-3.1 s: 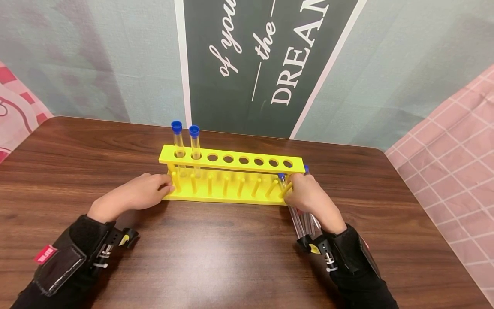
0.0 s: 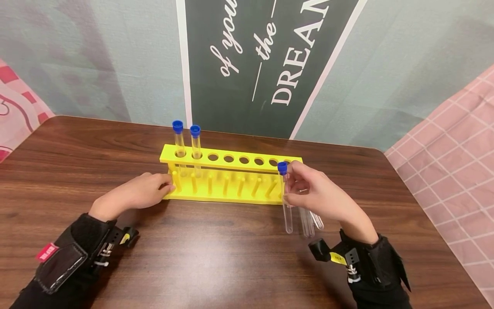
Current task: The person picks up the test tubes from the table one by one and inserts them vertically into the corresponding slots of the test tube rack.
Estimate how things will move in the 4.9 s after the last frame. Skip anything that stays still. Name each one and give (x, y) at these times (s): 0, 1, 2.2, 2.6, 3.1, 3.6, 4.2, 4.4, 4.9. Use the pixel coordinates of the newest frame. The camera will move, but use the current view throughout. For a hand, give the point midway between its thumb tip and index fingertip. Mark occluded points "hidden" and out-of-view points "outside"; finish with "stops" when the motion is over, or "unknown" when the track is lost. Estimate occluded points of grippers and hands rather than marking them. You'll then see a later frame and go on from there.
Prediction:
clear test tube with blue cap: (286, 197) (270, 194) (260, 192) (256, 192) (243, 185) (232, 180) (226, 171) (226, 167) (221, 160)
right hand: (291, 194) (274, 193) (264, 191) (261, 191) (246, 185) (235, 177) (230, 167) (230, 165) (225, 156)

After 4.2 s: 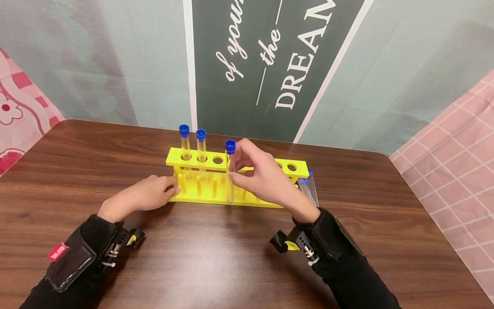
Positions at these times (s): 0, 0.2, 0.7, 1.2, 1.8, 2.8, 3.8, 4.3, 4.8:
clear test tube with blue cap: (231, 173) (230, 170) (226, 163) (226, 158) (228, 147) (224, 127) (222, 143) (221, 149) (220, 153)
right hand: (235, 170) (235, 168) (230, 159) (230, 151) (233, 139) (228, 121) (226, 135) (225, 142) (224, 145)

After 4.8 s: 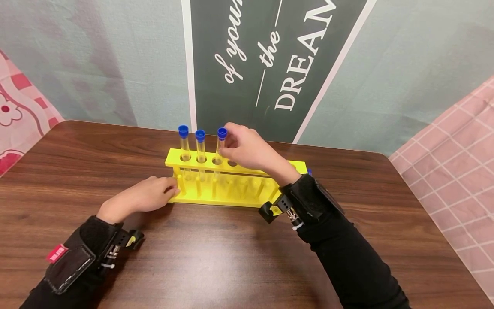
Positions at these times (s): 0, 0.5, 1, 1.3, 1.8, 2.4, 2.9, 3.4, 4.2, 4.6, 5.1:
right hand: (223, 149) (222, 153) (222, 154) (226, 156) (232, 164) (244, 179) (269, 186) (298, 184) (322, 179) (319, 178) (312, 181)

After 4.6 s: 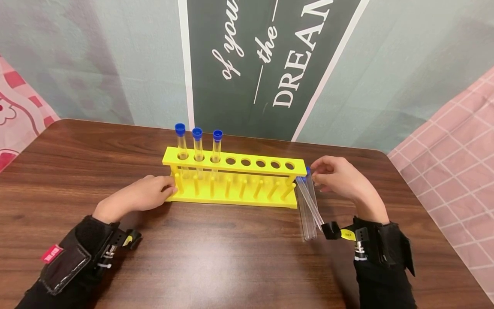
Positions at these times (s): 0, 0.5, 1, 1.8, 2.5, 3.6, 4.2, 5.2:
clear test tube with blue cap: (310, 203) (310, 203) (309, 201) (309, 201) (311, 202) (315, 190) (313, 185) (277, 188)
right hand: (318, 174) (311, 177) (308, 181) (309, 182) (311, 182) (320, 175) (319, 168) (285, 184)

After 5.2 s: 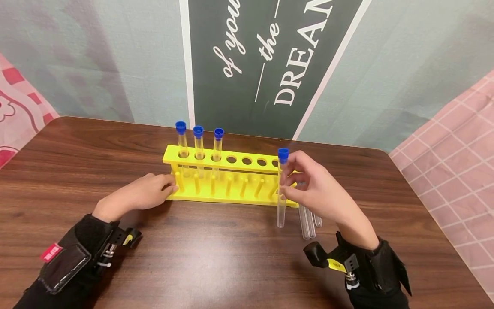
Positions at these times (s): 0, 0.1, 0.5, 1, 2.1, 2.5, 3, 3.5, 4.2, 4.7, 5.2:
clear test tube with blue cap: (282, 188) (279, 188) (269, 188) (265, 190) (257, 190) (248, 186) (241, 176) (241, 164) (245, 145) (243, 132) (238, 121)
right hand: (287, 183) (285, 184) (275, 188) (270, 190) (261, 190) (252, 186) (244, 174) (244, 161) (249, 141) (246, 125) (241, 113)

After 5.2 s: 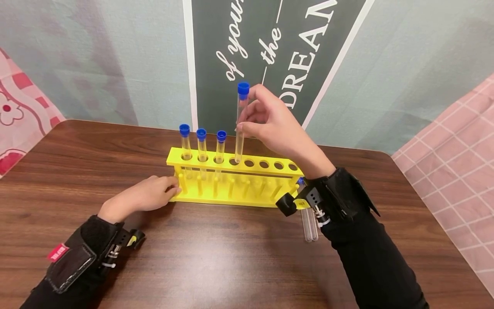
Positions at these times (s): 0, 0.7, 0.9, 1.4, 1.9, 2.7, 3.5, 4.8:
clear test tube with blue cap: (241, 124) (242, 135) (240, 144) (238, 153) (237, 156) stops
right hand: (243, 116) (246, 128) (244, 137) (242, 148) (242, 150) (241, 152) (255, 152) (314, 164)

